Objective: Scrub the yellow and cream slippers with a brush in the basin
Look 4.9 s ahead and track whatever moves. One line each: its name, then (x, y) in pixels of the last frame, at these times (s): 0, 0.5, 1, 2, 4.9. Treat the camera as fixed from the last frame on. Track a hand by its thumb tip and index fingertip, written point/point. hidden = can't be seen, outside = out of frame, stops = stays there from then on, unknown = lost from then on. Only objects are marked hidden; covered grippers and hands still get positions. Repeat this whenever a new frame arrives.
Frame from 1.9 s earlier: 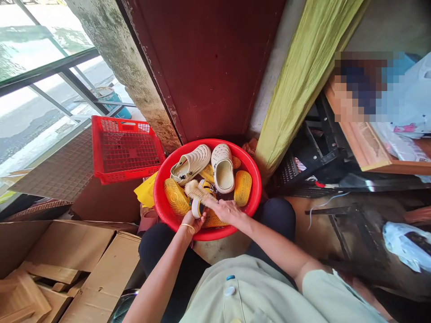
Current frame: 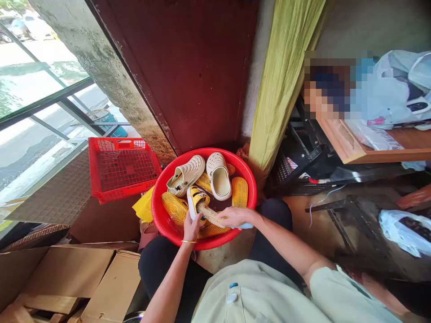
scrub brush with blue handle: (219, 220) (235, 193) (238, 184) (237, 188) (211, 209)
yellow slipper with blue insole: (197, 203) (196, 173) (203, 167) (203, 176) (203, 176)
yellow dinosaur slipper: (213, 229) (213, 229) (213, 229) (208, 212) (198, 214)
left hand: (203, 213)/(197, 208) (189, 191)/(184, 183) (200, 176)/(191, 171) (207, 225)/(202, 203) (192, 206)/(201, 208)
right hand: (221, 224)/(222, 228) (238, 198)/(230, 189) (237, 188)/(233, 181) (236, 192)/(235, 184) (217, 220)/(210, 212)

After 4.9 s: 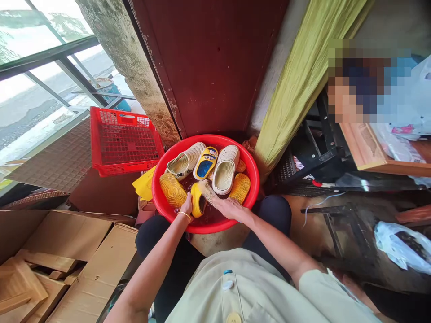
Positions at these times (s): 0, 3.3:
left hand: (192, 191)/(201, 195) (198, 201)/(197, 193)

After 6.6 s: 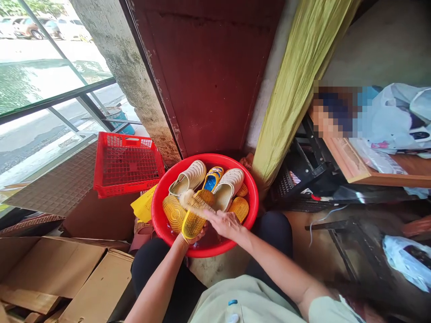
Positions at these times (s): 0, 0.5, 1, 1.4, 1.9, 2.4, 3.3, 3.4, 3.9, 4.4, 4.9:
scrub brush with blue handle: (202, 209) (223, 186) (226, 172) (226, 168) (239, 164) (242, 171) (225, 187) (223, 185) (206, 180) (203, 193) (205, 192)
yellow dinosaur slipper: (196, 216) (203, 206) (209, 194) (203, 183) (202, 172) (205, 181) stops
yellow dinosaur slipper: (238, 211) (238, 211) (238, 211) (238, 211) (238, 211) (237, 214) (195, 201) (196, 201) (197, 196) (196, 202) (201, 206)
right hand: (212, 222)/(205, 210) (215, 191)/(218, 181) (219, 178)/(223, 168) (221, 172)/(224, 163) (236, 164)/(237, 159) (238, 176)/(239, 167) (228, 197)/(224, 184) (225, 198)/(221, 184) (213, 195)/(207, 182) (215, 206)/(205, 196) (214, 207)/(206, 194)

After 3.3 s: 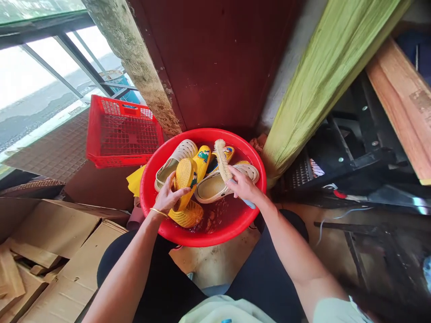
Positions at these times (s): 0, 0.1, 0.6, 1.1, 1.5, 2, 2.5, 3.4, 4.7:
scrub brush with blue handle: (226, 170) (223, 168) (202, 159) (196, 175) (201, 173) (193, 172) (212, 173) (203, 164) (210, 165)
yellow dinosaur slipper: (184, 183) (186, 184) (187, 177) (184, 185) (190, 191) (182, 193) (188, 182) (192, 187) (176, 179)
left hand: (189, 187)/(178, 170) (188, 185)/(182, 173) (193, 190)/(185, 170) (193, 198)/(183, 172) (199, 202)/(193, 177) (191, 207)/(189, 179) (202, 201)/(187, 171) (193, 189)/(193, 178) (160, 182)/(179, 175)
right hand: (227, 183)/(224, 166) (224, 184)/(221, 166) (209, 178)/(203, 162) (210, 192)/(199, 178) (210, 192)/(201, 175) (204, 191)/(198, 176) (201, 183)/(210, 167) (209, 181)/(206, 168) (213, 179)/(210, 164)

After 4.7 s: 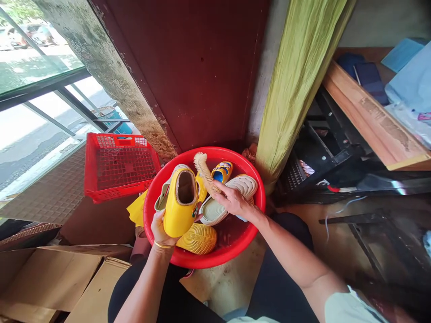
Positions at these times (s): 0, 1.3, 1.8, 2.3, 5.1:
scrub brush with blue handle: (210, 182) (213, 218) (203, 222) (210, 217) (220, 213)
yellow dinosaur slipper: (181, 201) (189, 198) (174, 194) (185, 194) hidden
left hand: (165, 207)/(181, 196) (186, 198)/(193, 195) (169, 191)/(176, 189) (187, 191)/(188, 190) unknown
right hand: (214, 195)/(210, 182) (199, 214)/(190, 204) (206, 231)/(197, 221) (212, 220)/(203, 212) (212, 208)/(205, 198)

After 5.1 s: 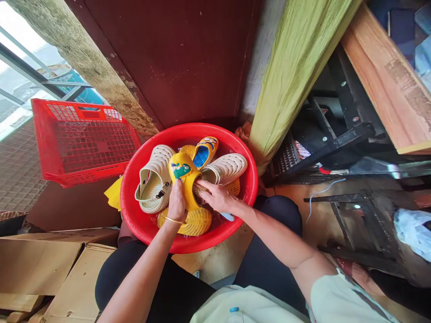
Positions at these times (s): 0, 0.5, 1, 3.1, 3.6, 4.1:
scrub brush with blue handle: (210, 198) (200, 201) (206, 181) (205, 159) (187, 182) (182, 186)
yellow dinosaur slipper: hidden (173, 172) hidden (236, 177) stops
yellow slipper with swirl-patterned sole: (188, 221) (188, 221) (188, 221) (176, 184) (182, 179) (169, 173)
right hand: (201, 193)/(193, 182) (202, 205)/(192, 193) (220, 193)/(210, 180) (215, 174)/(209, 161) (205, 196)/(194, 182) (202, 200)/(190, 187)

